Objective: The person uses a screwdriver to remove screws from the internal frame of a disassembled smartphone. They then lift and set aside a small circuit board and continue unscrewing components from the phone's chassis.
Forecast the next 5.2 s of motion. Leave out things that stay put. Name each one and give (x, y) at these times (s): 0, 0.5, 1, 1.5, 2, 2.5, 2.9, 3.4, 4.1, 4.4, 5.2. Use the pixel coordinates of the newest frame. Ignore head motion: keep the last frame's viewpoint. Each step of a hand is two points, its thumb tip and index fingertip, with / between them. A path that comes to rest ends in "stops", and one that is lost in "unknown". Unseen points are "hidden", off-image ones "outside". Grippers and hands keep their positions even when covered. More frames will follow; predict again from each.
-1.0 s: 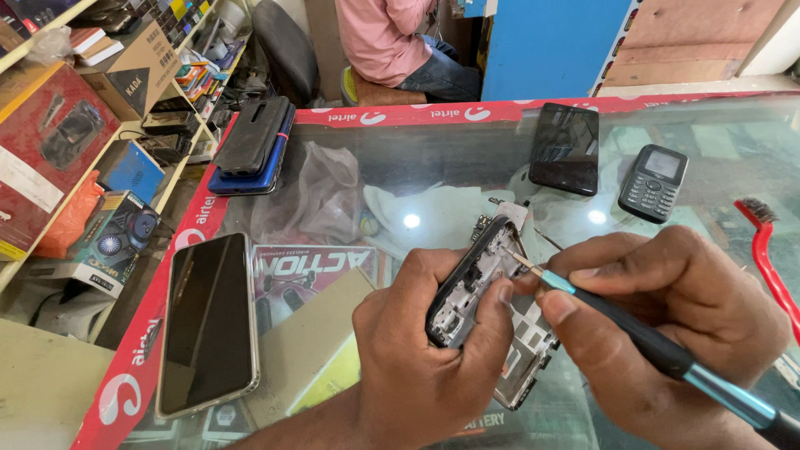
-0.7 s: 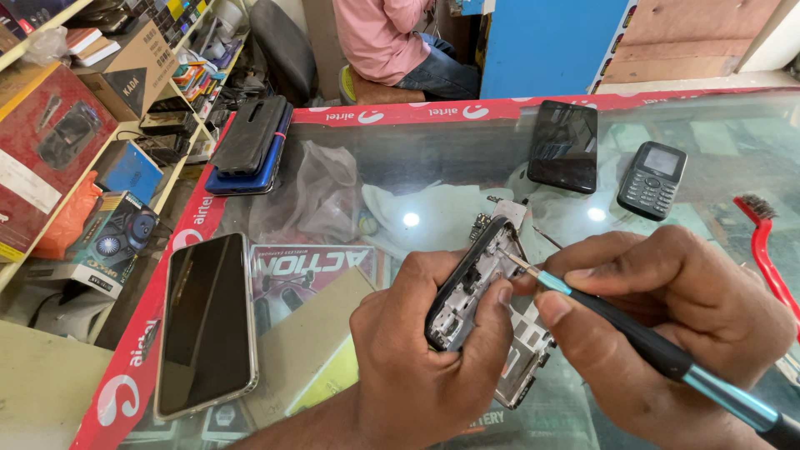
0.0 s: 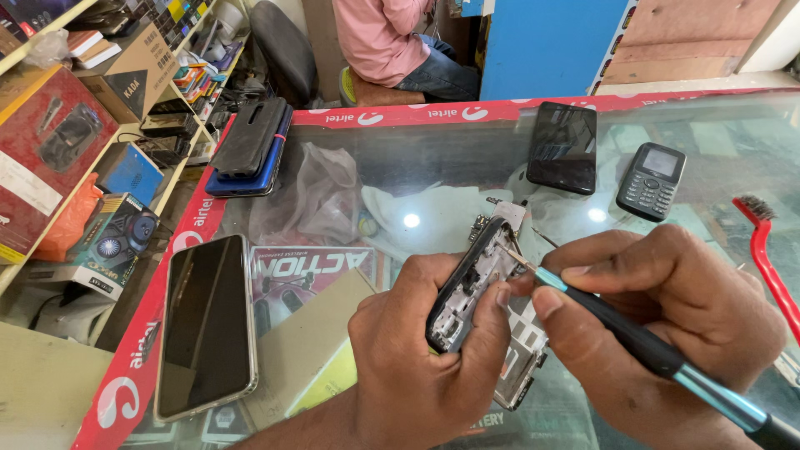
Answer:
black and teal screwdriver: (654, 354) (656, 359) (655, 357) (654, 351) (656, 359) (655, 357) (646, 365) (666, 352) (665, 350) (667, 362) (670, 351)
right hand: (552, 291)/(596, 288) (556, 297)/(602, 298) (553, 297)/(599, 293) (555, 290)/(597, 286) (556, 299)/(602, 296) (555, 297)/(604, 296) (543, 304)/(583, 302) (569, 296)/(611, 293) (564, 293)/(608, 295) (560, 306)/(607, 303) (568, 295)/(610, 292)

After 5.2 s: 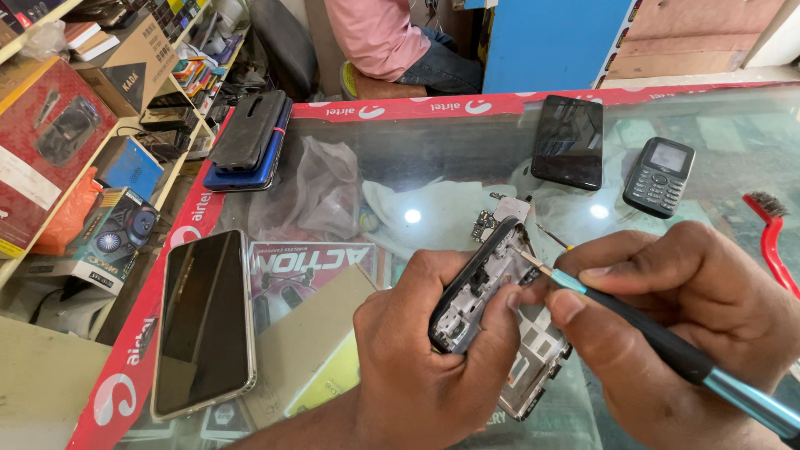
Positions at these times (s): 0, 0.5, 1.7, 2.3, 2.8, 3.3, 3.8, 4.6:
black and teal screwdriver: (676, 351) (679, 349) (686, 321) (653, 332) (649, 329) (644, 337) (645, 332) (650, 339)
left hand: (509, 286)/(487, 279) (504, 290)/(486, 280) (498, 277)/(475, 265) (501, 278)/(478, 262) (498, 276)/(474, 265) (500, 274)/(476, 267) stops
right hand: (572, 293)/(615, 291) (576, 288)/(618, 286) (585, 262)/(603, 240) (549, 289)/(576, 275) (548, 277)/(580, 275) stops

